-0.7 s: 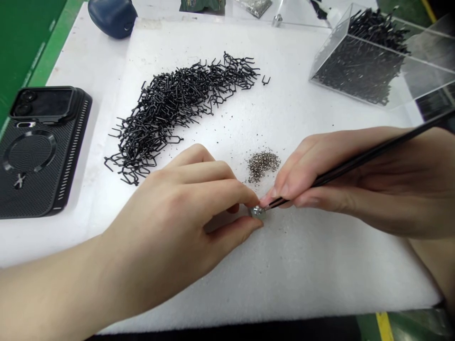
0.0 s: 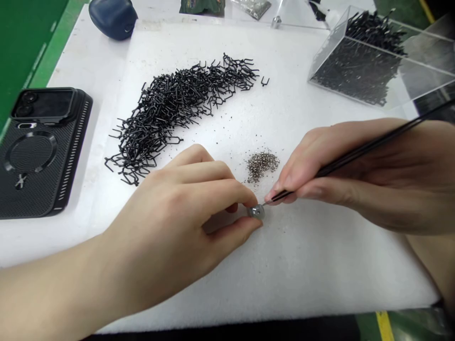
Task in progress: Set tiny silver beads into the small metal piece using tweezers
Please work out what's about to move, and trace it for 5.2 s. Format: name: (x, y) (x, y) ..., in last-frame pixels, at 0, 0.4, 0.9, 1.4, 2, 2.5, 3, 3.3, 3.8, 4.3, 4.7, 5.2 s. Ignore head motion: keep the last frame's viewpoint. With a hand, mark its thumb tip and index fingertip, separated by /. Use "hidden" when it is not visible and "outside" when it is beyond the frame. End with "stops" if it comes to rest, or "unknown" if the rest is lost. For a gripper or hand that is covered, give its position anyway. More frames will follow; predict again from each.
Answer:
black tweezers: (363, 151) hidden (379, 126) hidden (364, 165) hidden (341, 182) (334, 187) stops
small silver metal piece: (256, 212) (251, 211) (255, 213) (253, 213) (253, 212) (253, 213) (252, 213) (251, 212) (249, 213) (252, 204) (246, 167) (240, 144)
left hand: (254, 208)/(257, 209) (244, 208)/(248, 214) (244, 209)/(264, 211) (248, 208)/(250, 212) (252, 212)/(247, 213) (259, 209)/(256, 200) (249, 211)/(249, 213) (248, 211)/(254, 211) (247, 213)/(254, 217) (246, 211)/(260, 207) (258, 192)/(280, 157) (254, 171)/(249, 135)
right hand: (283, 193)/(290, 196) (279, 178)/(285, 180) (272, 180)/(277, 177) (280, 194)/(290, 193) (273, 214)/(279, 208) (277, 209)/(281, 208) unknown

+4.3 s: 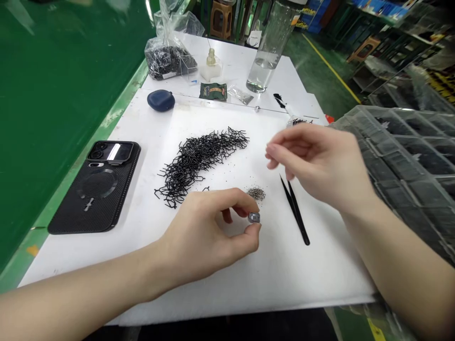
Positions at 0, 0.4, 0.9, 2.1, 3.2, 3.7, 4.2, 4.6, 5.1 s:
small silver metal piece: (254, 218) (250, 197) (247, 187) (250, 188) (252, 196) (254, 193) (253, 225) stops
small black forked part: (255, 151) (258, 160) (263, 178) (267, 186) (269, 195) (272, 191) (284, 172) (280, 178) (280, 175)
left hand: (251, 223)/(258, 220) (257, 210)/(266, 193) (255, 199)/(253, 183) (270, 195)/(252, 182) (272, 207)/(254, 191) (276, 203)/(256, 187) (264, 228)/(274, 233) (260, 229)/(278, 211) (247, 225)/(292, 183)
right hand: (264, 149)/(265, 151) (271, 185)/(270, 186) (266, 186)/(268, 186) (260, 189)/(273, 180) (264, 201)/(270, 190) (265, 197)/(277, 183) (277, 176)/(296, 150) (273, 179)/(292, 154) (270, 181)/(292, 163)

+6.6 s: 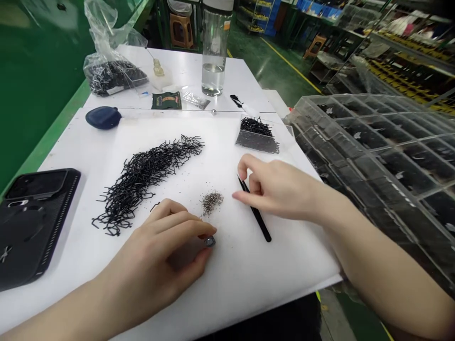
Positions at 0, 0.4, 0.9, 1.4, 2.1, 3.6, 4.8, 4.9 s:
black tweezers: (255, 208) (285, 183) (268, 170) (262, 172) (262, 175) (256, 201) stops
left hand: (203, 239)/(218, 236) (202, 239)/(218, 235) (217, 259)/(216, 242) unknown
right hand: (243, 192)/(251, 181) (247, 155)/(245, 160) (227, 185)/(224, 192) (224, 205)/(226, 200) (226, 200)/(224, 201) (221, 233)/(221, 234) stops

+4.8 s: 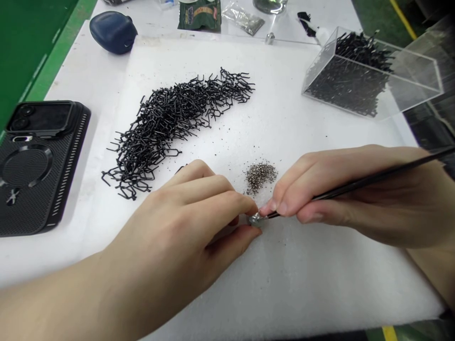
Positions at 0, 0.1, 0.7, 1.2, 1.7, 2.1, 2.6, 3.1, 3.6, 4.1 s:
black tweezers: (360, 184) (359, 184) (357, 183) (358, 181) (358, 178) (359, 178) (364, 169) (362, 169) (366, 177) (358, 187)
left hand: (255, 219)/(256, 218) (254, 216)/(257, 218) (253, 216)/(257, 218) (254, 217)/(257, 217) (255, 218)/(256, 219) (253, 217)/(256, 218) (242, 219)/(254, 223) (243, 220)/(250, 227) (247, 217)/(255, 222) (260, 223)/(259, 213)
right hand: (279, 222)/(289, 227) (277, 224)/(287, 230) (278, 223)/(290, 227) (277, 223)/(288, 225) (279, 215)/(290, 221) (284, 213)/(297, 218) (272, 204)/(276, 206) (274, 198)/(279, 201) (279, 218)/(292, 221) (277, 226)/(287, 230)

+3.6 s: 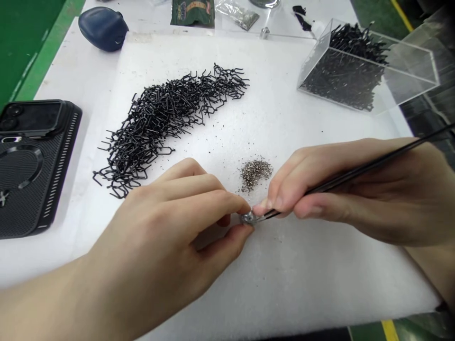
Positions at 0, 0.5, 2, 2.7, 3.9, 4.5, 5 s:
black tweezers: (357, 171) (350, 183) (337, 194) stops
small silver metal piece: (248, 218) (247, 218) (245, 221) (236, 213) (245, 170) (248, 176) hidden
small black forked part: hidden hidden hidden (299, 127) (286, 166) (291, 182) (286, 183)
left hand: (241, 216)/(250, 220) (255, 221)/(253, 211) (241, 225)/(246, 224) (237, 222)/(249, 214) (265, 185)/(255, 159) (271, 196)/(254, 166) (282, 198)/(253, 165)
right hand: (272, 216)/(284, 219) (271, 223)/(279, 227) (226, 101)/(219, 115) (295, 137)/(321, 134) unknown

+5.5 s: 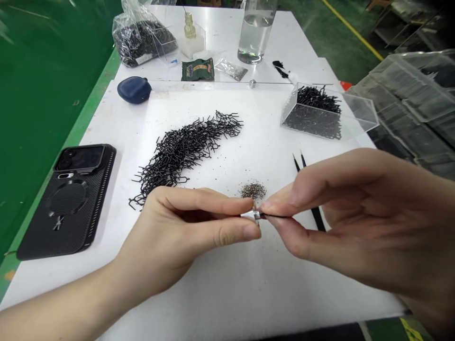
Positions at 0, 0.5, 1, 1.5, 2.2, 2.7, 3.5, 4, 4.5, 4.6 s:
small silver metal piece: (252, 215) (253, 223) (253, 222) (252, 217) (249, 236) (254, 235) stops
small black forked part: (274, 216) (273, 223) (274, 222) (274, 217) (290, 182) (286, 187) (292, 184) (295, 181) hidden hidden
left hand: (280, 234)/(255, 207) (271, 245)/(256, 217) (279, 243)/(257, 214) (265, 234)/(258, 214) (262, 243)/(274, 249) (259, 245)/(282, 207) (234, 239)/(314, 200) (223, 229)/(270, 192) (234, 239)/(269, 208) (238, 246)/(274, 224)
right hand: (267, 216)/(296, 214) (266, 221)/(299, 235) (265, 219)/(302, 235) (268, 221)/(301, 225) (273, 202)/(313, 167) (270, 202)/(306, 160) (268, 211)/(315, 172) (276, 207)/(321, 178) (347, 96)/(356, 89) (360, 82)/(369, 75)

